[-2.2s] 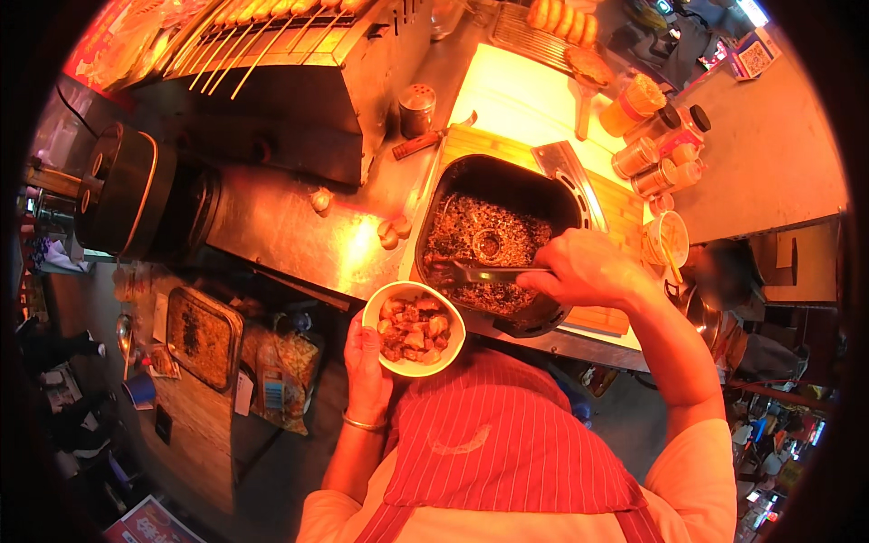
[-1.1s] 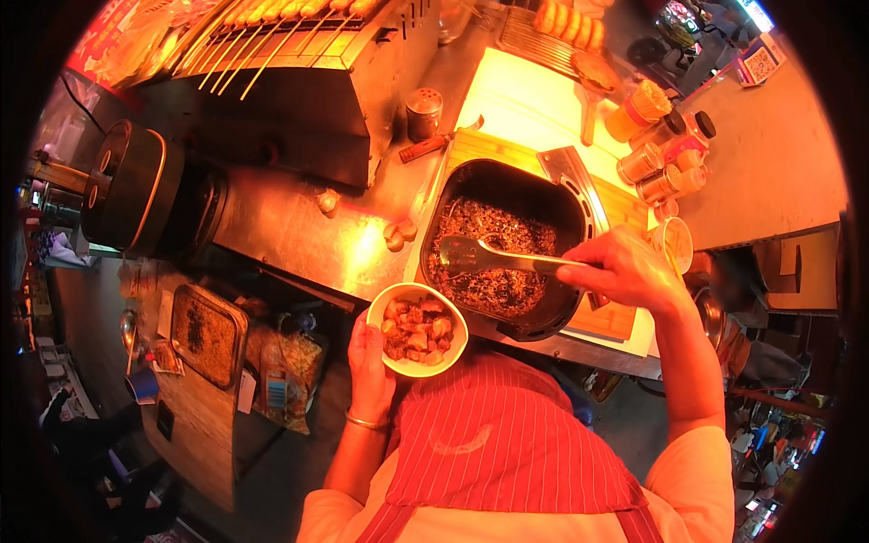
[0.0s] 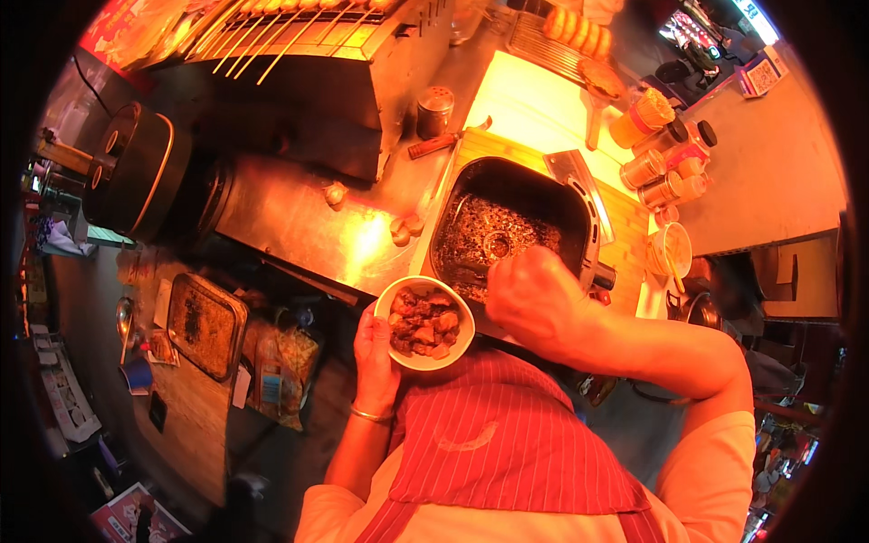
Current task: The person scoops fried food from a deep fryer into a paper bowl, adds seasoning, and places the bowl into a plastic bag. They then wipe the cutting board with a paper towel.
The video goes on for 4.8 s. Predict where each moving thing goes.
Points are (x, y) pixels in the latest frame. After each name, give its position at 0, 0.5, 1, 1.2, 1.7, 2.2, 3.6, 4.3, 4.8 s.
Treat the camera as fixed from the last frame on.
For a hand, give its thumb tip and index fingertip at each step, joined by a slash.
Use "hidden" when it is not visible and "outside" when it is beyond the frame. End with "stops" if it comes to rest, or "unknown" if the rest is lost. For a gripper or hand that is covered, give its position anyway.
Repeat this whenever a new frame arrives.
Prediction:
paper bowl of fried meat: (424, 323) (421, 325) (420, 323) (419, 323) (421, 322) (421, 320) (405, 340) (380, 372) (268, 368)
metal tongs: (497, 279) (497, 269) (496, 262) (508, 252) (491, 327) (492, 336) (631, 235) stops
black air fryer basket: (512, 242) (512, 242) (512, 242) (512, 242) (512, 242) (512, 242) (512, 242) (497, 254) (279, 243)
left hand: (379, 315)/(390, 298) (376, 314)/(389, 300) (377, 309)/(389, 296) (375, 309)/(387, 297) (375, 314)/(388, 298) (369, 315)/(385, 298) (354, 356)/(369, 325) (337, 391)/(347, 364) (240, 389)/(241, 366)
right hand: (517, 295)/(525, 294) (534, 265)/(556, 269) (530, 262)/(545, 270) (557, 259)/(570, 271) (541, 352)/(547, 315) (542, 366)/(546, 329) (611, 264)/(628, 244) (575, 307)/(570, 278) (385, 287)/(377, 258)

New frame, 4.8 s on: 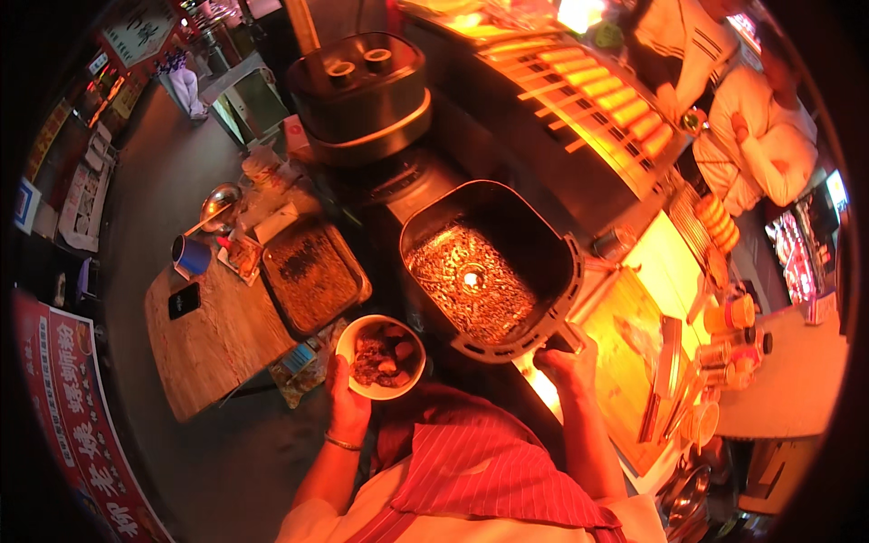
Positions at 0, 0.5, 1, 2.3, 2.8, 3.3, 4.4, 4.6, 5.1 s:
paper bowl of fried meat: (380, 357) (324, 334) (319, 319) (593, 382) (595, 371) (595, 368) (604, 348) stops
black air fryer basket: (489, 270) (410, 197) (399, 168) (444, 169) stops
metal seasoning shaker: (716, 376) (716, 376) (716, 376) (716, 376) (705, 374) (726, 378) (638, 404) (642, 391) (632, 393)
left hand: (338, 358)/(349, 338) (284, 335)/(304, 320) (280, 312)/(307, 305) (582, 376)/(585, 369) (588, 370)/(584, 357) (585, 366)/(582, 354) (585, 339)/(586, 327) stops
right hand: (544, 353)/(546, 328) (445, 258)/(454, 237) (398, 212)/(411, 197) (634, 367)/(638, 352) (701, 367)/(711, 384) (720, 367)/(732, 382) (643, 413)/(641, 385) (655, 405)/(640, 376) (634, 392)/(629, 366)

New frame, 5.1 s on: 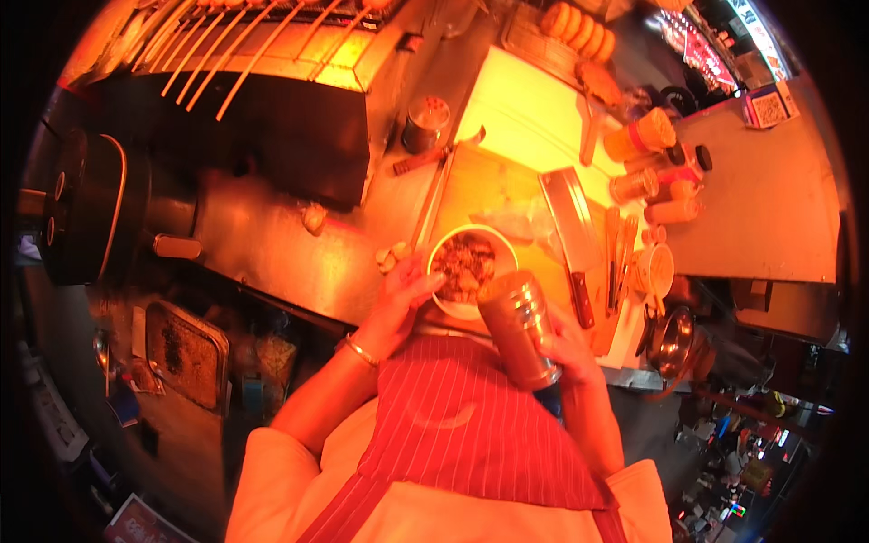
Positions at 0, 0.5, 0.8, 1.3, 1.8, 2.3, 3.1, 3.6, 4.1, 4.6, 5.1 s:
paper bowl of fried meat: (471, 270) (471, 271) (467, 271) (470, 278) (467, 279) (466, 277) (464, 283) (466, 286) (469, 289) (443, 287) (439, 283)
metal seasoning shaker: (520, 330) (518, 325) (531, 313) (514, 303) (503, 316) (508, 341) (527, 320) (504, 318) (514, 336) hidden hidden
left hand: (439, 277)/(441, 249) (436, 276)/(437, 250) (434, 276)/(435, 250) (442, 283)/(445, 253) (439, 284)/(442, 256) (435, 281)/(437, 253) (433, 290)/(433, 257) (436, 294)/(439, 262) (435, 295)/(439, 264) (408, 300)/(411, 269) (413, 289)/(421, 268)
right hand: (519, 336)/(510, 282) (525, 340)/(514, 289) (539, 327)/(527, 276) (531, 320)/(512, 262) (516, 334)/(499, 277) (517, 354)/(505, 299) (529, 328)/(526, 272) (514, 337)/(508, 270) (515, 357)/(509, 291) unknown

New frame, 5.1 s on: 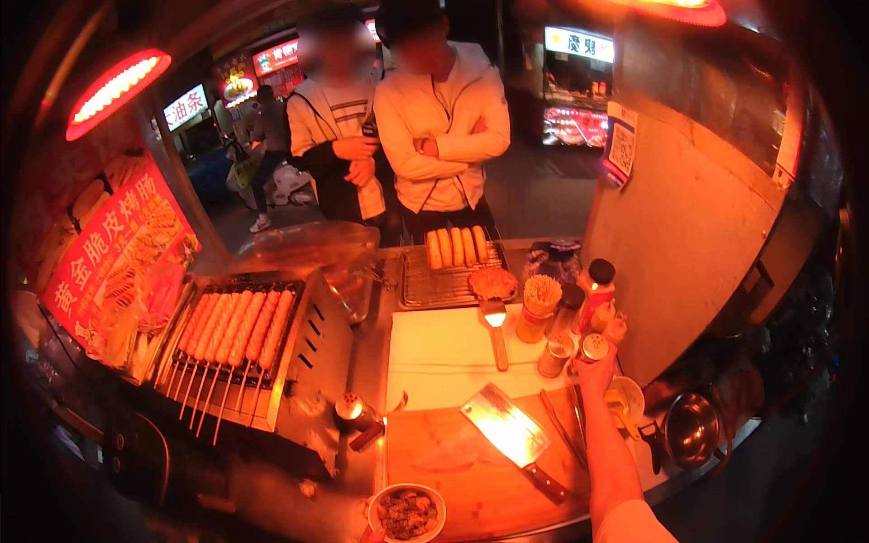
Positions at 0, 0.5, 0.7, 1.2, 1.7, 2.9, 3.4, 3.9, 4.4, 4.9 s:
paper bowl of fried meat: (407, 513) (405, 518) (405, 513) (384, 529) (376, 519) (396, 503) (403, 513) (400, 524) (399, 515) (404, 512)
metal seasoning shaker with large holes: (352, 411) (352, 411) (352, 411) (354, 410) (350, 405) (412, 534) outside (407, 537) (430, 541) (412, 534)
left hand: (384, 522)/(392, 506) (383, 523)/(386, 506) (378, 534)/(382, 516) outside/(363, 530) (353, 540)/(355, 520) (373, 519)/(373, 497) (382, 527)/(384, 503) (381, 534)/(380, 510) (377, 528)/(379, 506) (384, 524)/(387, 502)

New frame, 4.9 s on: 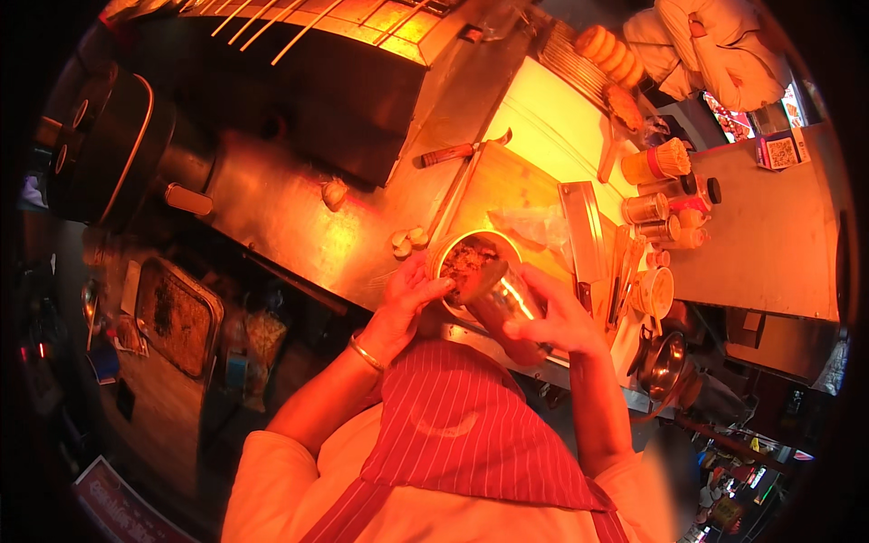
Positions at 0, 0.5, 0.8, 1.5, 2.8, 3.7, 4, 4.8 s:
paper bowl of fried meat: (477, 274) (477, 283) (481, 271) (488, 269) (499, 260) (505, 273) (508, 289) (494, 285)
metal seasoning shaker with large holes: (506, 312) (514, 302) (514, 323) (569, 301) (584, 333) stops
left hand: (449, 282)/(450, 251) (452, 287)/(451, 253) (452, 279)/(452, 247) (457, 276)/(460, 255) (459, 267)/(461, 241) (463, 282)/(472, 243) (470, 290)/(478, 244) (461, 287)/(467, 252)
right hand: (502, 327)/(500, 277) (506, 311)/(509, 266) (514, 341)/(513, 292) (567, 322)/(574, 263) (579, 356)/(619, 321) (549, 289)/(526, 266) (551, 298)/(525, 273) (536, 298)/(516, 277)

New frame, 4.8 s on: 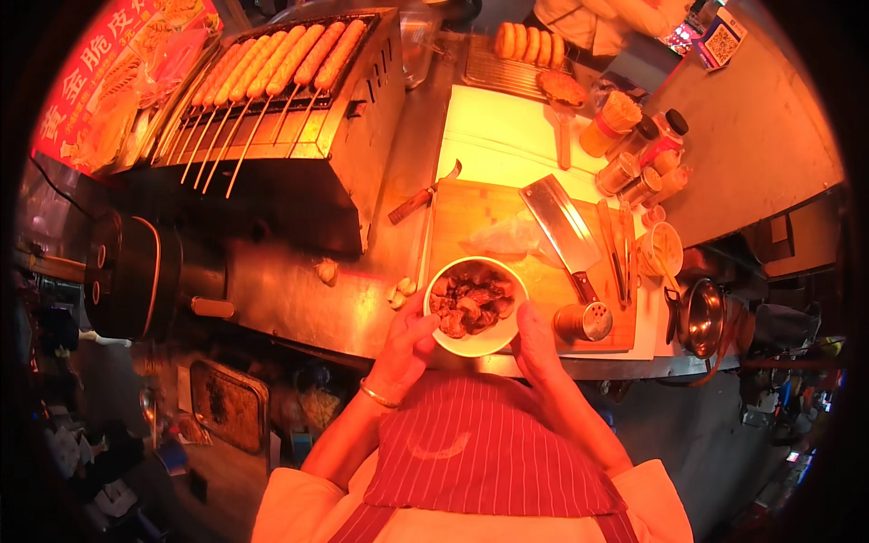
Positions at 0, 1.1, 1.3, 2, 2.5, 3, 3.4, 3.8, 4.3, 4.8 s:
paper bowl of fried meat: (475, 305) (481, 282) (490, 280) (479, 297) (482, 294) (474, 309) (472, 298) (477, 283) (484, 278) (484, 278)
left hand: (436, 317)/(441, 285) (442, 295)/(446, 268) (443, 295)/(445, 253) (436, 308)/(439, 278) (437, 314)/(438, 274) (437, 320)/(436, 282) (433, 316)/(430, 278) (445, 290)/(450, 277) (426, 316)/(426, 305) (95, 263)/(83, 244)
right hand: (522, 304)/(502, 291) (516, 286)/(500, 277) (528, 279)/(508, 262) (515, 292)/(499, 276) (526, 291)/(506, 275) (517, 299)/(498, 284) (514, 291)/(497, 273) (515, 283)/(501, 280) (505, 297)/(504, 278) (289, 320)/(267, 282)

